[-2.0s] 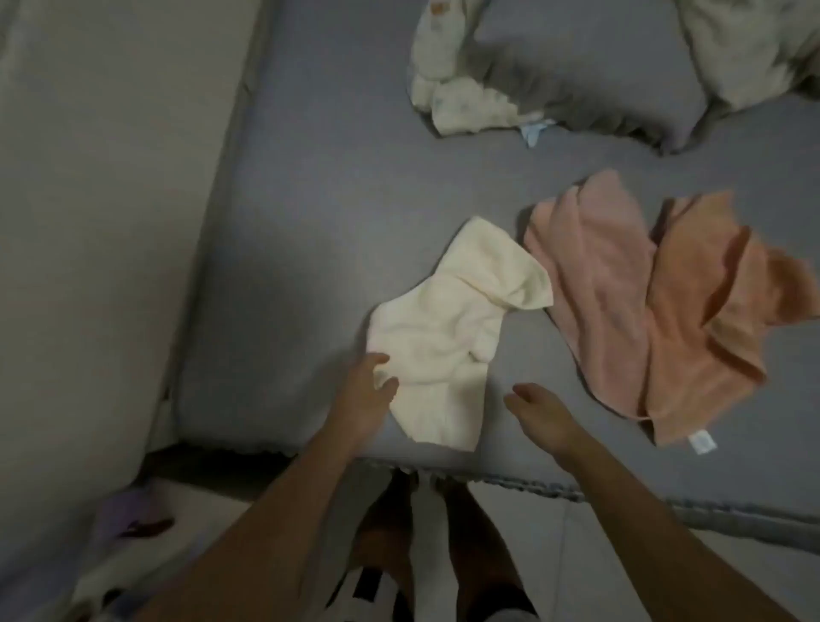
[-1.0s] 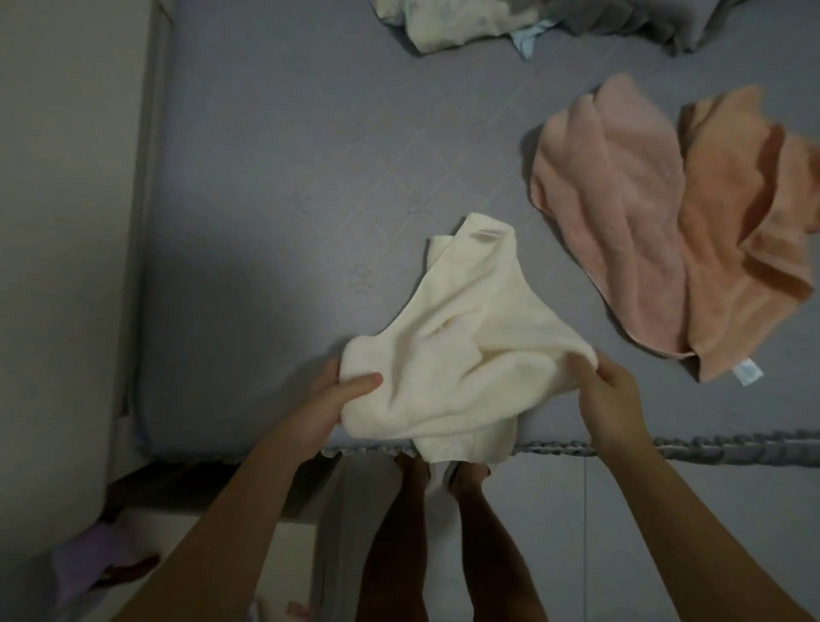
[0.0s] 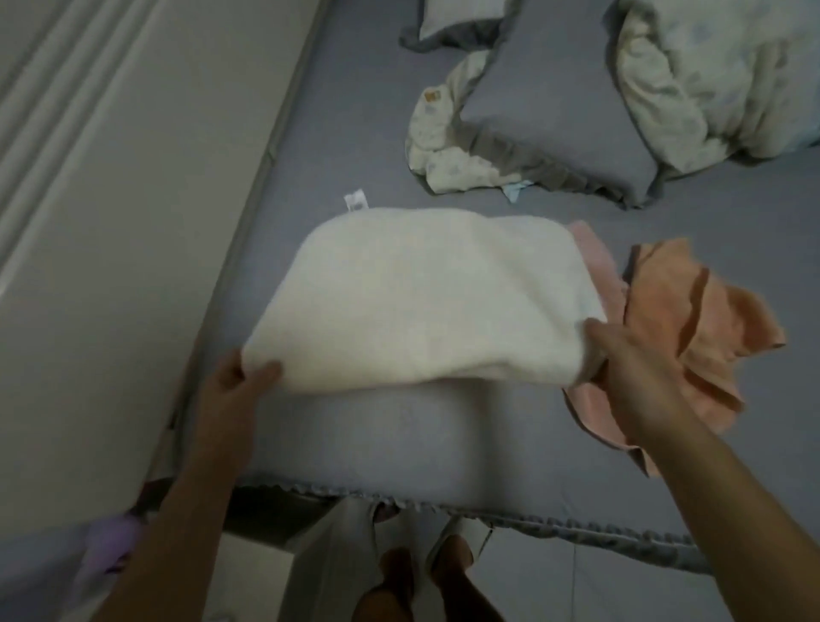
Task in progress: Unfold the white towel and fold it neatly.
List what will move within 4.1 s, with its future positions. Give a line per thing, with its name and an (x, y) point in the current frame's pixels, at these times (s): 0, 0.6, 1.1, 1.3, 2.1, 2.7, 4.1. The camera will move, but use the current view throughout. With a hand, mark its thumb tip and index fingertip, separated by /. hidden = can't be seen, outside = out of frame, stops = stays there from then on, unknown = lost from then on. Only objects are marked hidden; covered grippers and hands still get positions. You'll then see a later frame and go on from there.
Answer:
white towel: (429, 301) (426, 420) (412, 421) (400, 412) (403, 408) (414, 363) (424, 380)
left hand: (278, 367)/(280, 355) (350, 391)/(330, 383) (312, 370)/(313, 376) (281, 373)/(289, 375) (304, 362)/(303, 365) (320, 287)/(318, 287) (324, 472)/(323, 477)
right hand: (581, 316)/(573, 311) (515, 417)/(523, 433) (505, 386)/(509, 399) (499, 363)/(504, 372) (482, 332)/(478, 324) (494, 298)/(502, 298) (533, 460)/(531, 470)

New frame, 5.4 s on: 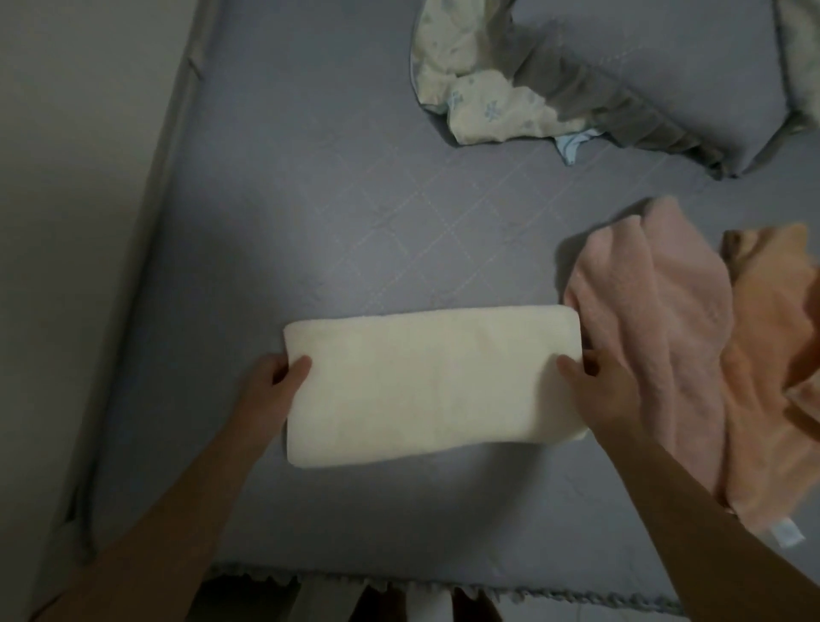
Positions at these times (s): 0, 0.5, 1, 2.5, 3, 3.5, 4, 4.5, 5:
white towel: (433, 382) (437, 385) (446, 401) (480, 408) (481, 403) (477, 390) (471, 394) (454, 447) (452, 441)
left hand: (308, 361)/(308, 377) (301, 383)/(303, 396) (378, 530)/(375, 529) (430, 383)/(418, 342) (447, 365)/(437, 351) (433, 319)/(429, 303) (456, 346)/(449, 315) (415, 428)/(399, 421) (408, 388)/(386, 389)
right hand: (561, 357)/(568, 367) (568, 394)/(567, 399) (548, 306)/(545, 308) (524, 372)/(535, 377) (520, 352)/(518, 347) (530, 332)/(538, 300) (503, 358)/(535, 323) (521, 414)/(519, 423) (489, 405)/(516, 398)

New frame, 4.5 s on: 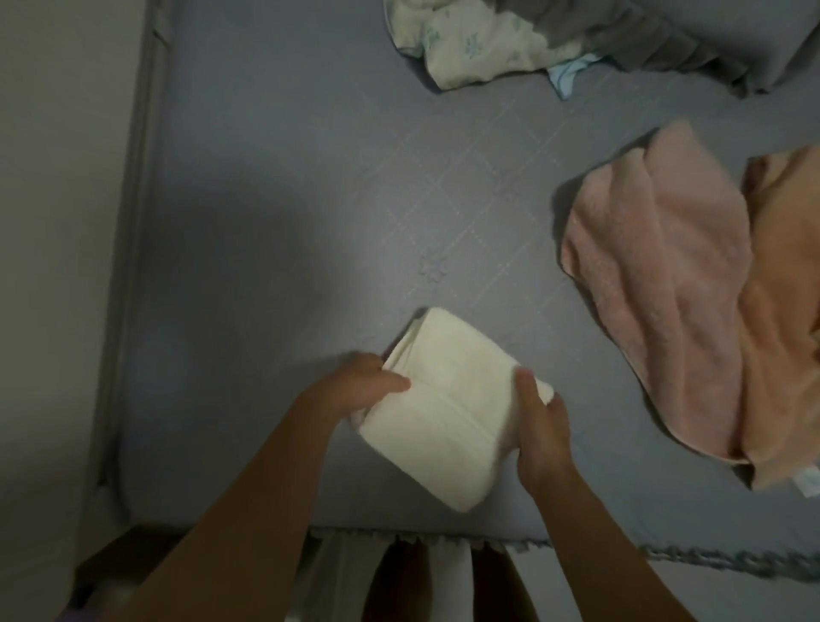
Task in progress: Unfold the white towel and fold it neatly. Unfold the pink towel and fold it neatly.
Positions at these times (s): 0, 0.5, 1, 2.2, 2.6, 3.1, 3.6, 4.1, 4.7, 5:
white towel: (448, 407) (447, 400) (443, 409) (268, 322) stops
pink towel: (666, 276) (666, 276) (666, 276) (660, 268) (624, 349) (603, 405) (611, 467) hidden hidden hidden
left hand: (409, 390)/(397, 384) (400, 351)/(380, 354) (385, 361)/(390, 391) (482, 435)/(475, 397) (562, 340)/(534, 335) (577, 457)/(554, 409) (411, 440)/(466, 427) unknown
right hand: (516, 371)/(516, 380) (482, 364)/(513, 356) (491, 377)/(507, 383) (665, 325)/(725, 316) (576, 473)/(577, 470) (632, 419)/(625, 389) outside/(785, 386) unknown

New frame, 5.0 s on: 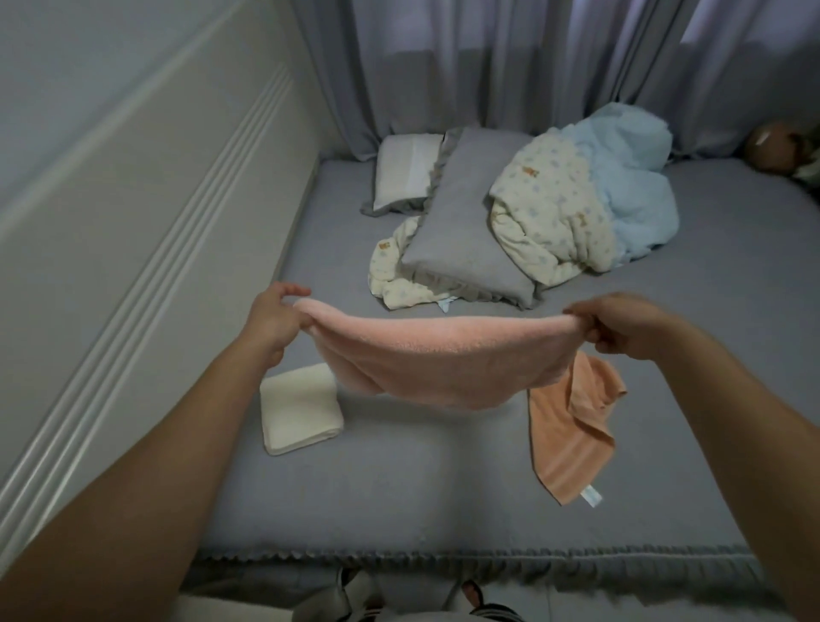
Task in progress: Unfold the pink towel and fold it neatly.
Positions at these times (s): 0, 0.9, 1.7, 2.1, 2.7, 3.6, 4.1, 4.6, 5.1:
pink towel: (442, 357) (435, 358) (436, 404) (435, 300) (430, 435) (428, 427) (434, 422) (435, 423) (436, 429)
left hand: (309, 326)/(309, 294) (308, 326)/(320, 314) (324, 351)/(330, 356) (308, 281)/(319, 273) (355, 521)/(359, 513) (371, 367)/(373, 366) (385, 349)/(384, 349) (396, 354)/(397, 352) (406, 358)/(404, 358)
right hand: (566, 317)/(577, 318) (567, 337)/(575, 320) (548, 357)/(550, 355) (547, 279)/(550, 276) (505, 523)/(503, 514) (488, 373)/(491, 378) (501, 375)/(503, 378) (495, 364)/(497, 364) (496, 370)/(498, 370)

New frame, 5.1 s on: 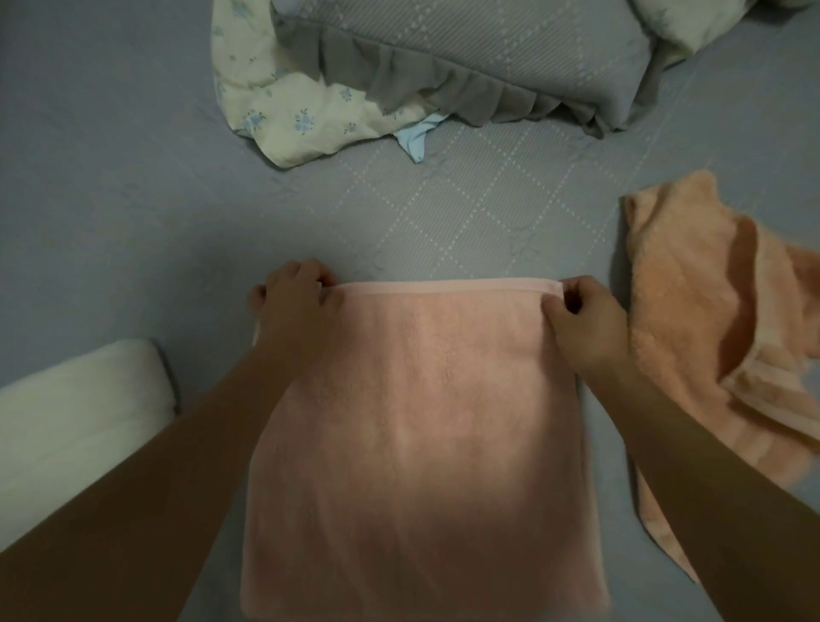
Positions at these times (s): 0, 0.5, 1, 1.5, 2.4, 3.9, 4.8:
pink towel: (423, 449) (425, 420) (429, 419) (420, 478) (429, 448) (447, 435) (440, 468)
left hand: (335, 290)/(332, 289) (293, 503)/(259, 460) outside outside (271, 513)/(268, 524) (348, 612)/(348, 585) (410, 492)/(391, 506)
right hand: (549, 297)/(553, 294) (576, 526)/(576, 514) (599, 618)/(620, 596) (649, 604)/(623, 610) (558, 525)/(567, 534) outside/(478, 608) (554, 487)/(542, 508)

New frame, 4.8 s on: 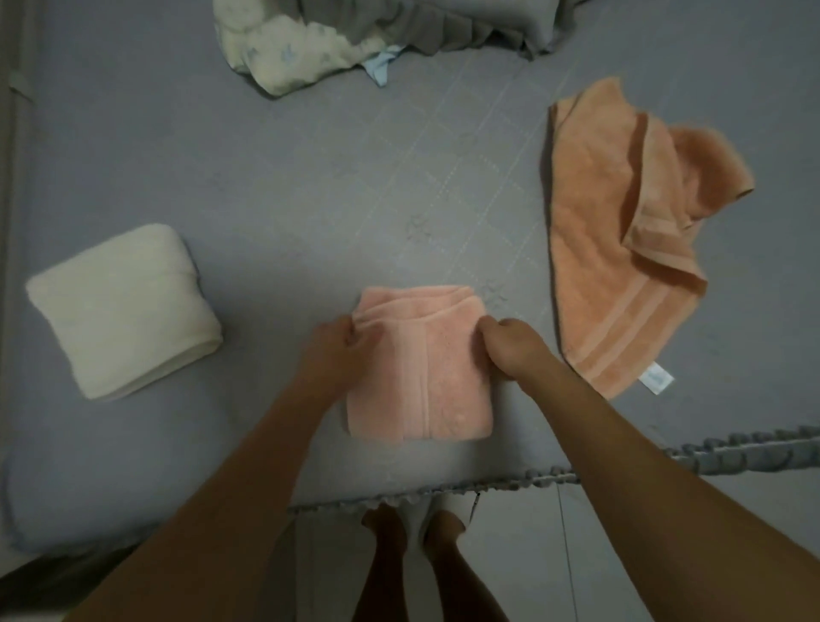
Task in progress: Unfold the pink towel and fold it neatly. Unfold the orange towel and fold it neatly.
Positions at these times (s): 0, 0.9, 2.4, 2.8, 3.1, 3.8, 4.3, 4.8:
pink towel: (419, 365) (419, 372) (157, 326) (138, 323) stops
orange towel: (630, 231) (630, 231) (630, 231) (630, 231) (621, 229) (600, 227) (504, 277) (511, 284)
left hand: (376, 325)/(363, 342) (389, 313)/(378, 312) (41, 305)/(53, 311) (180, 347)/(191, 332) (486, 369)/(493, 354) (542, 238)/(538, 256) (385, 318)/(343, 313) (493, 225)/(495, 241)
right hand: (487, 319)/(481, 344) (464, 311)/(468, 311) (124, 287)/(175, 272) (306, 317)/(325, 310) (617, 274)/(633, 271) (626, 281)/(614, 277) (634, 220)/(630, 232) (579, 266)/(582, 278)

